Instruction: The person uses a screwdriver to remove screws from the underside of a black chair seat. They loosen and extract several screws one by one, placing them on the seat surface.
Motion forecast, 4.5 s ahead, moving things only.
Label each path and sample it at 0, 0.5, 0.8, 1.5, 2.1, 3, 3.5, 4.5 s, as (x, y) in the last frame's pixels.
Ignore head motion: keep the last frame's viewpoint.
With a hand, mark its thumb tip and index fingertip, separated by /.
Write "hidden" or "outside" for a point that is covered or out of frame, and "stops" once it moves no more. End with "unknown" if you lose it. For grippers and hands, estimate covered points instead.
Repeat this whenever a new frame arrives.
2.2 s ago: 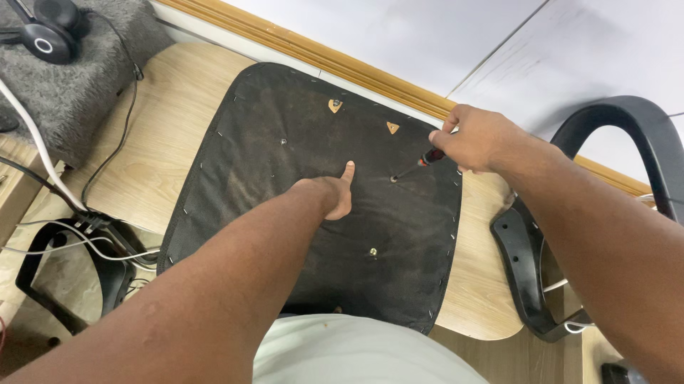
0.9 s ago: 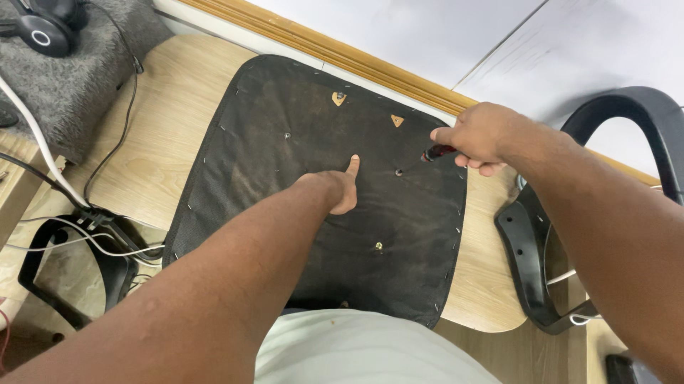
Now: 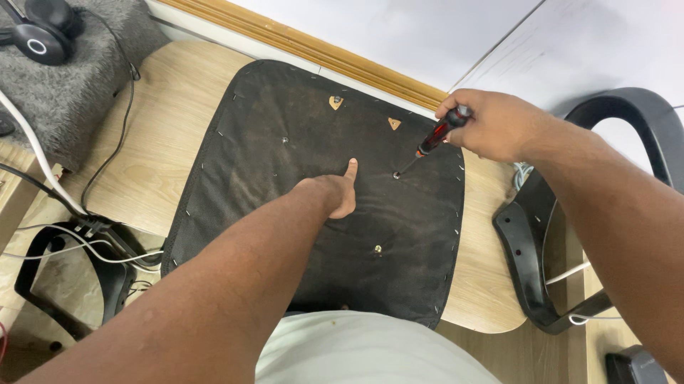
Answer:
red and black screwdriver: (432, 140) (433, 160) (431, 162) (435, 152) (431, 155) (427, 149) (422, 149) (432, 150)
right hand: (441, 138)/(438, 117) (439, 165)/(436, 158) (436, 150)/(445, 156) (443, 125)/(456, 147) (432, 128)/(456, 143) (434, 127)/(444, 127) (426, 138)/(428, 139) (443, 125)/(452, 131)

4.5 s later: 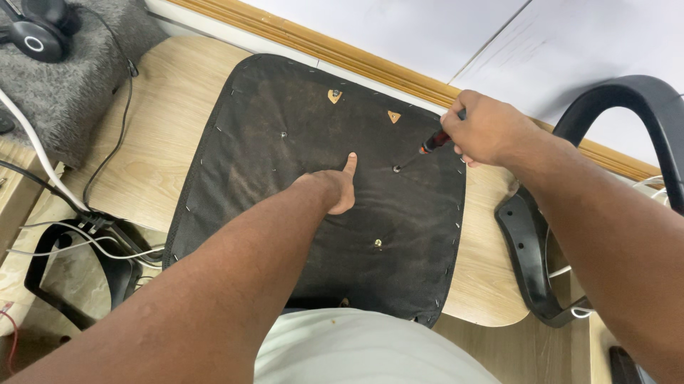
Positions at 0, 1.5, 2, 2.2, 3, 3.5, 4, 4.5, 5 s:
red and black screwdriver: (434, 142) (460, 156) (466, 167) (464, 165) (458, 163) (462, 163) (459, 164) (461, 164) (453, 164)
small black screw: (398, 167) (417, 170) (431, 172) (433, 171) (433, 169) (437, 168) (433, 169) (440, 173) hidden
left hand: (329, 200)/(348, 153) (350, 199)/(371, 166) (378, 193)/(406, 167) (387, 190)/(406, 161) (382, 184)/(408, 164) (387, 191)/(390, 189) (378, 190)/(392, 187) (345, 205)/(369, 169) (348, 207)/(362, 172)
right hand: (444, 116)/(454, 123) (461, 156)/(476, 146) (473, 165)/(473, 170) (471, 161)/(469, 165) (464, 158)/(462, 164) (470, 159)/(468, 165) (466, 158)/(465, 162) (468, 160)/(467, 164) (462, 164)/(463, 171)

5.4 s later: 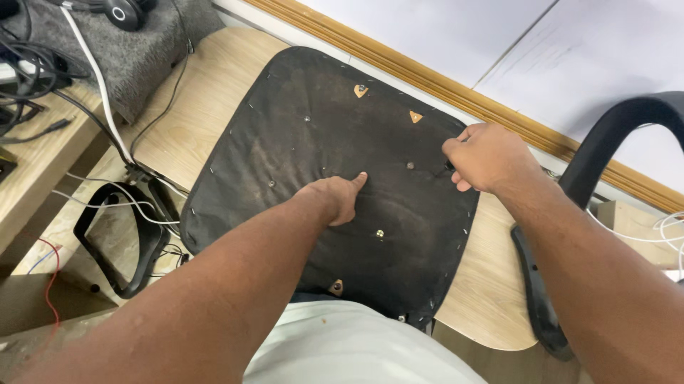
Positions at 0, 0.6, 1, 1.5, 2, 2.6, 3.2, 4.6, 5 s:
red and black screwdriver: (449, 165) (436, 145) (443, 150) (442, 153) (434, 151) (439, 148) (449, 144) (435, 146) (430, 140)
small black screw: hidden hidden hidden (410, 164) (407, 158) (407, 154) (408, 155) (400, 162) (397, 154)
left hand: (339, 207)/(362, 171) (364, 181)/(369, 168) (386, 154)/(389, 135) (395, 161)/(411, 162) (404, 155)/(410, 159) (402, 160)/(411, 160) (405, 160)/(410, 159) (361, 183)/(394, 154) (363, 182)/(398, 153)
right hand: (452, 149)/(455, 160) (421, 146)/(437, 153) (445, 135)/(449, 148) (446, 138)/(450, 152) (438, 140)/(441, 150) (448, 143)/(449, 149) (460, 137)/(461, 141) (446, 132)/(463, 151) (441, 126)/(457, 141)

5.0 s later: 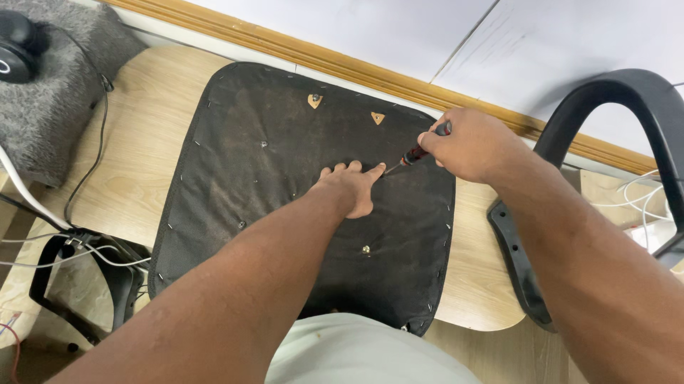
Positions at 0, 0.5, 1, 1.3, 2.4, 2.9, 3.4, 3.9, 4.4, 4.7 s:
red and black screwdriver: (414, 155) (417, 152) (419, 155) (419, 153) (412, 152) (416, 154) (430, 154) (426, 157) (420, 149) (425, 151)
left hand: (352, 204)/(381, 166) (365, 200)/(380, 165) (364, 196)/(385, 167) (363, 199)/(385, 170) (330, 224)/(336, 206) (314, 231)/(333, 214) (329, 218)/(336, 209) (309, 213)/(307, 217) (317, 216)/(326, 207) (363, 253)/(365, 229)
right hand: (424, 141)/(440, 151) (425, 145)/(435, 141) (432, 147)/(438, 144) (426, 130)/(448, 150) (409, 131)/(439, 122) (422, 136)/(431, 141) (438, 125)/(450, 145) (433, 131)/(445, 149) (426, 122)/(441, 131) (432, 121)/(448, 132)

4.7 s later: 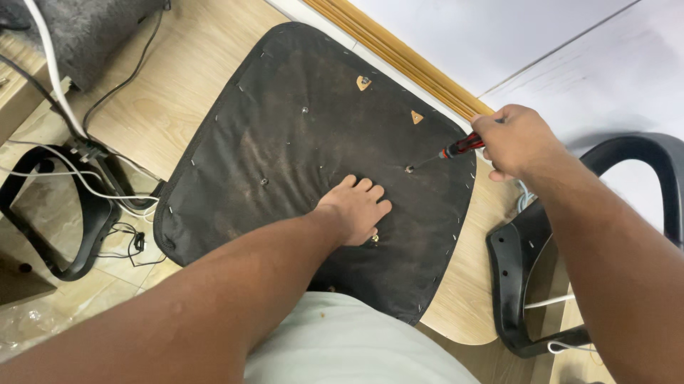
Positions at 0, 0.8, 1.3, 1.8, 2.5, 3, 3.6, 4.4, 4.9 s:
red and black screwdriver: (460, 147) (476, 138) (468, 148) (444, 156) (447, 160) (443, 158) (446, 164) (432, 145) (426, 151)
small black screw: (410, 169) (417, 165) (416, 164) (405, 175) (408, 170) (405, 169) (406, 169) (397, 161) (402, 162)
left hand: (372, 231)/(378, 210) (361, 205)/(374, 183) (387, 194)/(409, 157) (344, 209)/(392, 186) (348, 204)/(352, 161) (351, 212)/(351, 160) (355, 217)/(350, 162) (353, 219)/(349, 160) (359, 220)/(357, 157)
right hand: (476, 120)/(485, 135) (498, 109)/(502, 127) (487, 128)/(497, 134) (459, 130)/(490, 151) (454, 147)/(466, 158) (443, 140)/(451, 156) (454, 165)/(451, 163) (455, 109)/(440, 116) (424, 132)/(420, 123)

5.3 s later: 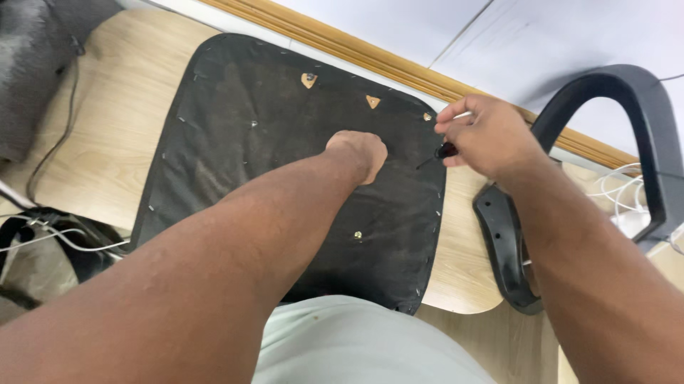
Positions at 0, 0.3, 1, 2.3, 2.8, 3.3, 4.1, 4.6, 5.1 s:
red and black screwdriver: (445, 151) (446, 154) (455, 151) (453, 145) (455, 144) (457, 145) (458, 151) (459, 151) (466, 151)
left hand: (357, 171)/(366, 166) (384, 152)/(385, 155) (383, 151)/(388, 146) (386, 147)/(389, 149) (385, 146)/(393, 140) (386, 149)/(386, 144) (395, 140)/(389, 136) (385, 155)/(392, 143) (390, 156)/(397, 153)
right hand: (449, 131)/(442, 126) (448, 135)/(442, 133) (460, 126)/(457, 127) (455, 120)/(451, 118) (457, 119)/(452, 116) (461, 122)/(456, 120) (466, 128)/(459, 128) (467, 129)/(461, 129) (470, 128)/(466, 127)

